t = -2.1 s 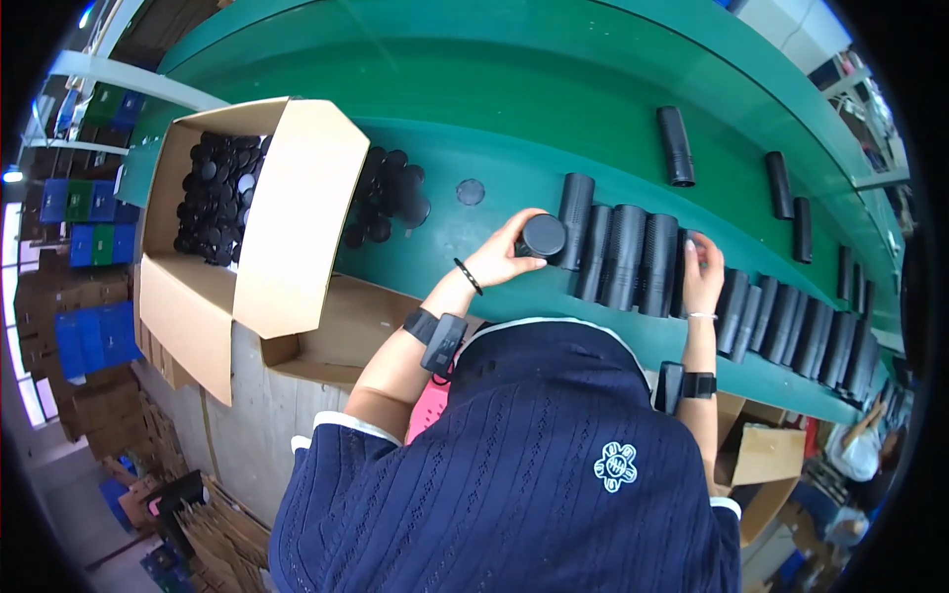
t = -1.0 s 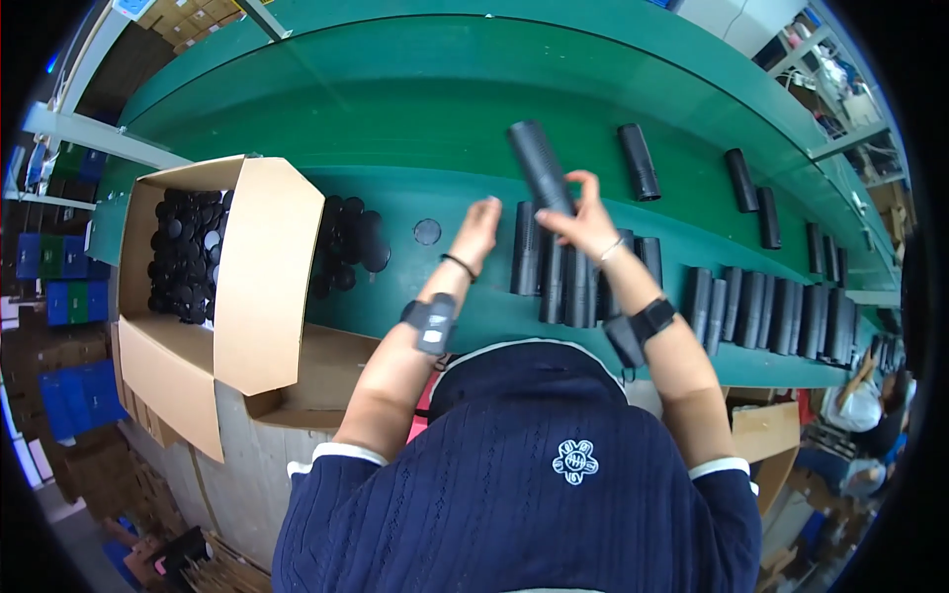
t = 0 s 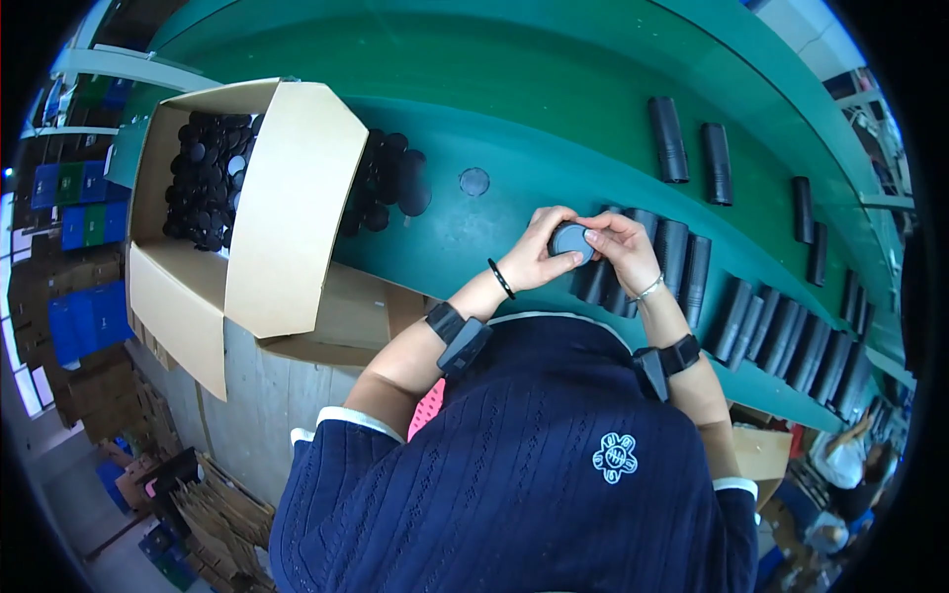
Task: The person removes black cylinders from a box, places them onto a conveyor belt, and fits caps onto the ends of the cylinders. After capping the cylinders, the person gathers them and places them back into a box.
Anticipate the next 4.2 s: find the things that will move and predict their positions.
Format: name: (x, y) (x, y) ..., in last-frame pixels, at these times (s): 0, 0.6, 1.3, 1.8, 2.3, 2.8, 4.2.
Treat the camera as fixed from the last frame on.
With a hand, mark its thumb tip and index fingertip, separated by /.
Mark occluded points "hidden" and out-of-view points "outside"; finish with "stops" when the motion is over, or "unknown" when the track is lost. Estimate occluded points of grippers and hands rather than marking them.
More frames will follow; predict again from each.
black cylinder: (571, 243) (641, 137) (645, 120) stops
black cylinder: (595, 270) (595, 270) (572, 239) (554, 232) (548, 226) (563, 227) (562, 104)
left hand: (578, 261)/(575, 219) (606, 214)/(582, 197) (568, 214)/(568, 194) (561, 264)/(563, 208) (571, 247)/(565, 200) (581, 257)/(571, 196) (580, 128)/(548, 96)
right hand: (588, 234)/(580, 220) (631, 160)/(649, 129) (710, 255)/(722, 250) (685, 248)/(694, 236) (577, 223)/(570, 212) (591, 212)/(580, 207) (688, 242)/(685, 231)

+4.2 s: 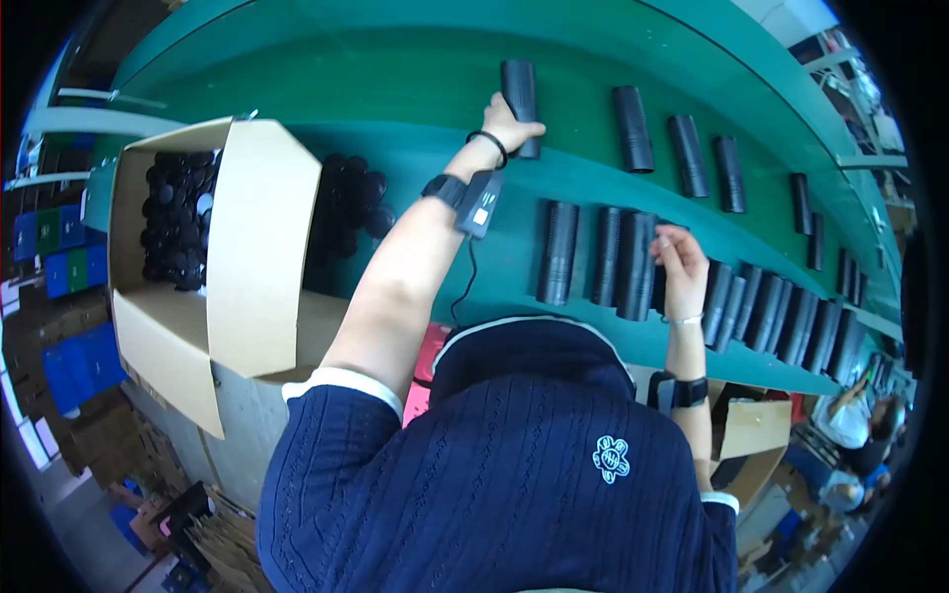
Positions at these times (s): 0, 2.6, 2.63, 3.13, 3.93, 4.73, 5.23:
black cylinder: (520, 107) (524, 140) stops
black cylinder: (558, 252) (517, 272) (516, 273) (478, 304) (451, 326) (473, 307) (405, 328)
round black cap: hidden (528, 269) (527, 270) (512, 294) (477, 312) (513, 290) (447, 250)
left hand: (541, 129)/(506, 99) (538, 296)/(524, 264) (537, 297)/(522, 266) (521, 318)/(496, 293) (496, 334)/(467, 313) (500, 327)/(474, 302) (428, 337)/(406, 310)
right hand: (663, 238)/(659, 227) (538, 277)/(530, 251) (537, 278)/(528, 253) (521, 309)/(508, 281) (490, 318)/(473, 296) (523, 279)/(501, 273) (399, 218)/(381, 202)

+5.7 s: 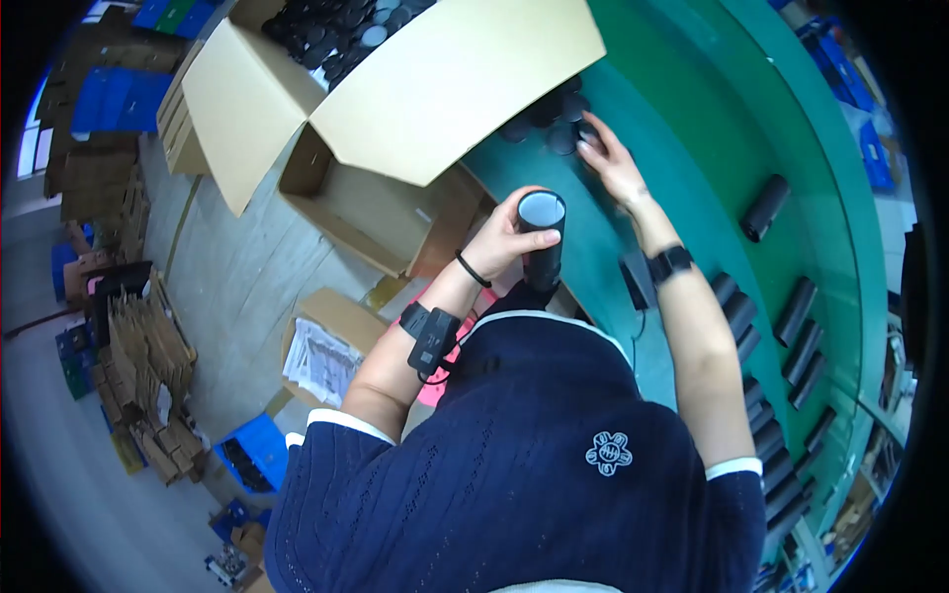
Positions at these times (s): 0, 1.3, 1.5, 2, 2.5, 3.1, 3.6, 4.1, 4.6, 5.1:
black cylinder: (541, 237) (648, 262) (652, 259) (652, 257) (647, 258) (634, 256) (645, 239) (718, 135) (739, 157) (739, 157)
black cylinder: (733, 354) (733, 354) (733, 354) (733, 354) (733, 354) (733, 354) (733, 354) (723, 353) (763, 337) (671, 274)
round black cap: hidden (669, 266) (671, 261) (671, 258) (665, 259) (648, 261) (667, 240) hidden hidden hidden
left hand: (557, 238)/(552, 197) (655, 296)/(673, 247) (663, 285)/(673, 248) (664, 280)/(672, 252) (657, 281)/(667, 251) (651, 281)/(669, 232) (647, 267)/(673, 211) (732, 165)/(721, 116) (761, 248)/(771, 227) (661, 298)/(692, 260)
right hand: (585, 150)/(580, 125) (666, 289)/(680, 248) (666, 288)/(680, 247) (664, 286)/(675, 243) (653, 286)/(666, 244) (654, 259)/(650, 243) (680, 234)/(672, 225) (729, 363)/(748, 364) (749, 357)/(776, 344) (698, 283)/(696, 267)

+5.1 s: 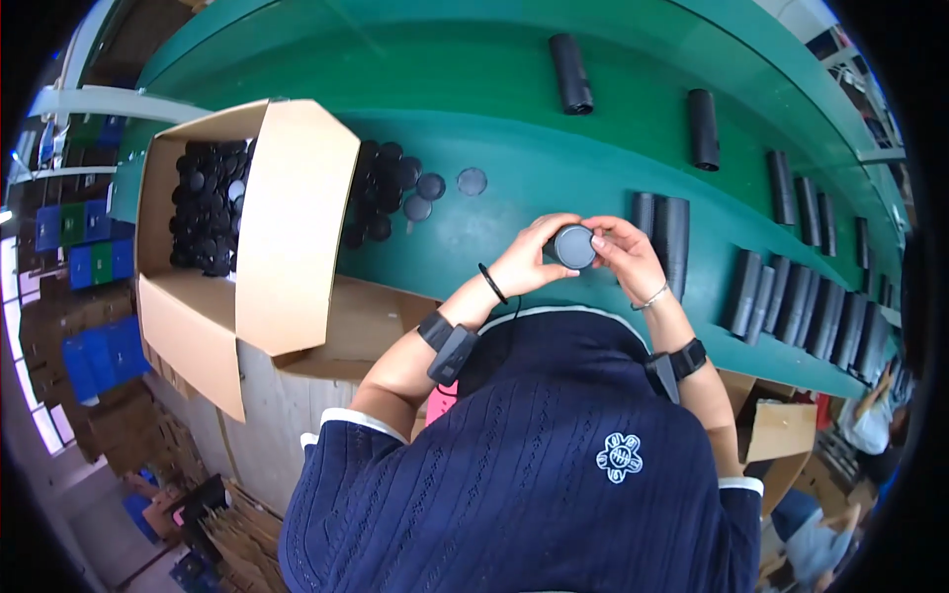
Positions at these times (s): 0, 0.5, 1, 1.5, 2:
left hand: (577, 275)/(580, 220) (578, 258)/(569, 206) (583, 282)/(579, 238) (567, 232)/(572, 206) (594, 231)/(598, 202)
right hand: (597, 237)/(587, 223) (595, 223)/(585, 213) (590, 268)/(575, 230) (575, 233)/(573, 202) (590, 218)/(589, 193)

